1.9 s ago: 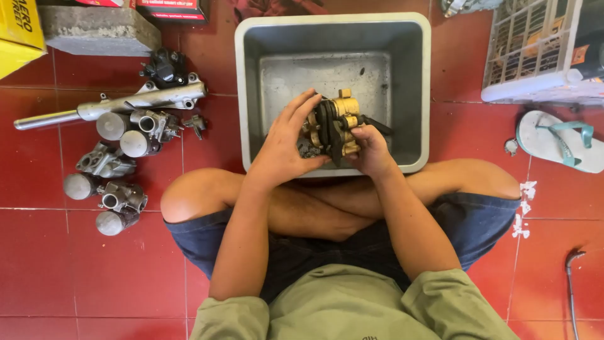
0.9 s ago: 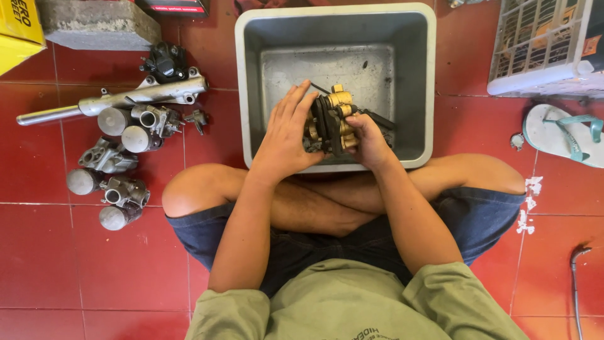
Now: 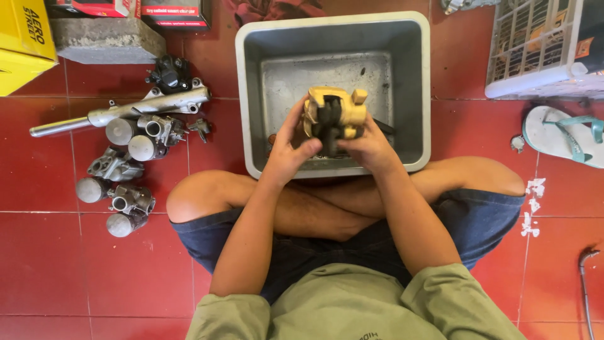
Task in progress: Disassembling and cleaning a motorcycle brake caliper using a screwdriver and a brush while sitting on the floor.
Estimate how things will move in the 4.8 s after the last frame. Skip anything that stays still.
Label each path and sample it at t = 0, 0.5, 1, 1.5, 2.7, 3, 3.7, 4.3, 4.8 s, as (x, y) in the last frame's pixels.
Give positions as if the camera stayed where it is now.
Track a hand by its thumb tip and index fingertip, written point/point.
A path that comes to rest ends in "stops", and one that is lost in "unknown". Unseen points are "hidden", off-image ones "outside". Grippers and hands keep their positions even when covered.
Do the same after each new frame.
gold and black brake caliper: (332, 117) (316, 121) (316, 128) (289, 130) (303, 122) (303, 123) (308, 128) (300, 124) (333, 130)
small red screwdriver with clear handle: hidden hidden hidden (345, 131) (327, 126) (321, 129) (323, 126) (343, 99) (362, 92)
left hand: (329, 153)/(310, 97) (284, 123)/(294, 94) (302, 118)/(296, 106) (255, 101)/(282, 103) (285, 106)/(282, 96) (280, 106)/(284, 95) (289, 106)/(293, 97) (272, 101)/(278, 94) (285, 113)/(314, 108)
right hand: (338, 149)/(343, 113) (314, 153)/(324, 105) (328, 151)/(327, 117) (328, 137)/(322, 89) (339, 134)/(335, 124) (326, 137)/(327, 130) (330, 129)/(331, 127) (328, 101)/(331, 105) (351, 116)/(344, 109)

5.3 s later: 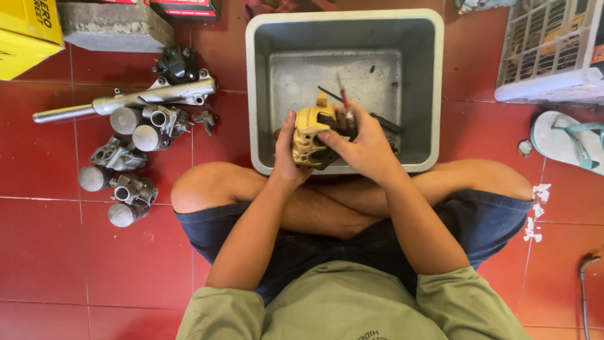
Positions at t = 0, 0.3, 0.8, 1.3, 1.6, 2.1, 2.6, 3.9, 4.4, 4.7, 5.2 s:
gold and black brake caliper: (315, 134) (313, 134) (312, 134) (312, 128) (311, 123) (313, 124) (315, 126) (319, 135) (306, 128) (296, 126) (300, 124)
small red screwdriver with clear handle: (345, 103) (349, 99) (366, 99) (381, 100) (387, 92) (386, 90) (384, 89) hidden (334, 135) (366, 95) (331, 130)
left hand: (286, 114)/(317, 112) (283, 109)/(315, 111) (284, 105)/(315, 111) (271, 107)/(317, 120) (262, 106)/(323, 123) (271, 105)/(324, 123) (281, 107)/(324, 126) (290, 108)/(313, 106) (272, 108)/(289, 108) (267, 111)/(276, 104) (282, 118)/(282, 105)
right hand: (315, 135)/(332, 120) (317, 128)/(342, 125) (328, 125)/(359, 123) (327, 132)/(367, 122) (334, 118)/(373, 112) (337, 111)/(373, 113) (339, 110)/(372, 115) (338, 102)/(314, 129) (340, 99)/(305, 132) (345, 106)/(347, 115) (318, 128)/(320, 121)

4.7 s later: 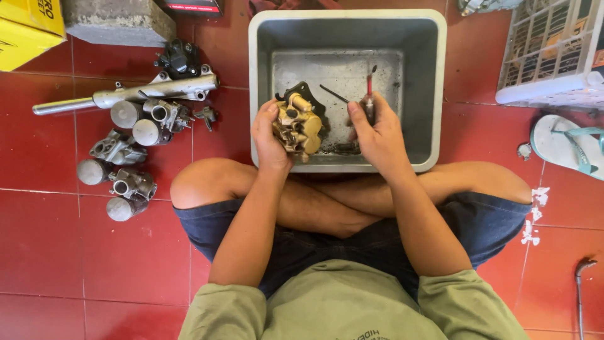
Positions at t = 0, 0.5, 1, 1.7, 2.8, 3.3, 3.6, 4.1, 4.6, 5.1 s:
gold and black brake caliper: (299, 123) (304, 121) (313, 138) (316, 152) (313, 147) (314, 146) (314, 146) (317, 139) (308, 124) (307, 114)
small red screwdriver with clear handle: (370, 94) (335, 128) (343, 147) (345, 144) (336, 135) (335, 129) (334, 130) (354, 126) (346, 134) (360, 109)
left hand: (271, 107)/(280, 100) (286, 114)/(287, 101) (307, 118)/(313, 110) (317, 126)/(326, 126) (314, 118)/(313, 131) (314, 119)/(313, 132) (311, 121)/(312, 133) (309, 115)/(314, 114) (296, 113)/(299, 101) (295, 118)/(287, 99)
right hand: (350, 105)/(351, 113) (322, 126)/(325, 118) (338, 143)/(335, 138) (336, 158)/(339, 153) (347, 137)/(331, 123) (348, 133)/(331, 121) (348, 133)/(331, 120) (347, 129)/(338, 122) (332, 134)/(332, 128) (327, 126)/(333, 119)

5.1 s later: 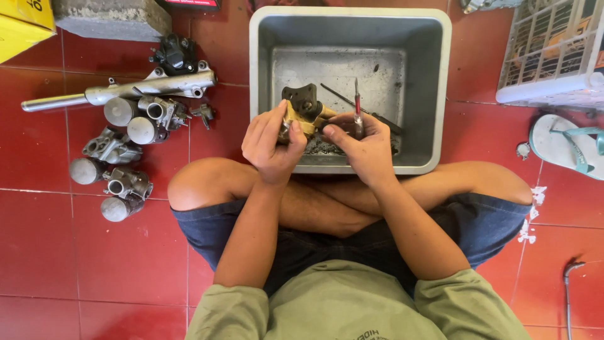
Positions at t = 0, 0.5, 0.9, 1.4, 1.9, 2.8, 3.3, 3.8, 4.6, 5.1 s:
gold and black brake caliper: (305, 113) (305, 112) (300, 116) (320, 121) (302, 127) (304, 123) (303, 123) (309, 125) (305, 137) (303, 141)
small red screwdriver with clear handle: (358, 108) (347, 116) (349, 113) (377, 105) (340, 133) (337, 134) (334, 123) (361, 100) (345, 113) (349, 120)
left hand: (292, 117)/(284, 98) (301, 123)/(291, 104) (315, 133)/(308, 118) (336, 156)/(336, 151) (264, 125)/(280, 99) (265, 130)/(269, 94) (256, 114)/(274, 95) (272, 105)/(290, 97) (267, 98)/(317, 103) (280, 100)/(324, 120)
right hand: (324, 125)/(330, 118) (322, 130)/(330, 126) (333, 128)/(341, 127) (343, 120)/(348, 119) (315, 144)/(338, 112) (331, 133)/(338, 133) (329, 127)/(338, 127) (350, 113)/(356, 105) (317, 145)/(332, 112) (334, 132)/(340, 114)

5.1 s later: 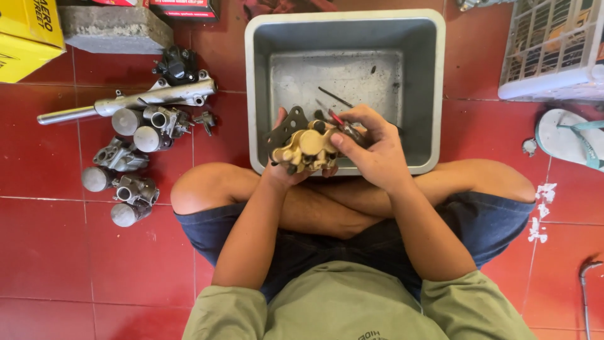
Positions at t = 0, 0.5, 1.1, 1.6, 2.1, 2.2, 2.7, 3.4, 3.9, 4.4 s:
gold and black brake caliper: (302, 144) (299, 157) (297, 156) (292, 124) (273, 120) (272, 117) (274, 129) (259, 124) (267, 124) (272, 124)
small red screwdriver with clear handle: (340, 123) (347, 138) (357, 124) (348, 113) (326, 133) stops
long black-handled screwdriver: (347, 104) (347, 104) (347, 104) (347, 104) (351, 112) (353, 112) hidden (309, 180) (314, 176) (322, 174)
left hand: (279, 105)/(322, 123) (269, 117)/(332, 143) (268, 119)/(333, 143) (252, 101)/(300, 102) (240, 113)/(287, 100) (232, 110)/(284, 96) (225, 110)/(280, 92) (213, 104)/(264, 87) (225, 105)/(268, 91) (240, 102)/(278, 91)
right hand: (331, 135)/(337, 118) (348, 152)/(351, 137) (360, 142)/(362, 127) (352, 125)/(354, 111) (367, 127)/(371, 110) (371, 125)/(373, 110) (377, 119)/(366, 110) (378, 193)/(354, 170) (375, 194)/(356, 170) (374, 189)/(356, 166)

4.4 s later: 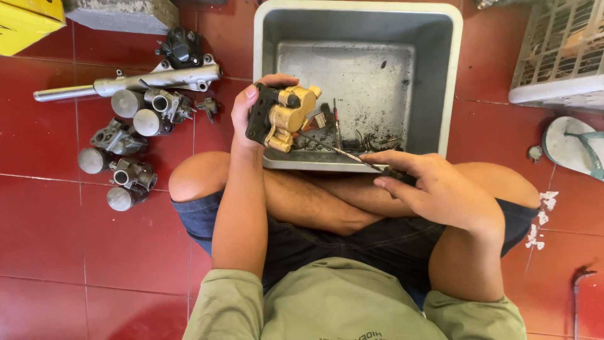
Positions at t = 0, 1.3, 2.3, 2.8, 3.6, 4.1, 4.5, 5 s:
gold and black brake caliper: (282, 115) (291, 119) (300, 121) (299, 109) (278, 97) (273, 96) stops
long black-handled screwdriver: (361, 161) (365, 184) (364, 177) (386, 145) (311, 145) (287, 135) (290, 140) (291, 140)
left hand: (251, 90)/(291, 81) (261, 87)/(301, 85) (290, 80)/(310, 97) (269, 78)/(313, 84) (243, 86)/(300, 78) (236, 92)/(278, 78) (231, 98)/(274, 92) (233, 93)/(274, 94)
right hand: (383, 187)/(366, 162) (383, 185)/(361, 160) (396, 183)/(366, 161) (416, 168)/(394, 149) (372, 180)/(354, 165) (358, 174)/(340, 158) (353, 174)/(335, 163) (350, 176)/(335, 165)

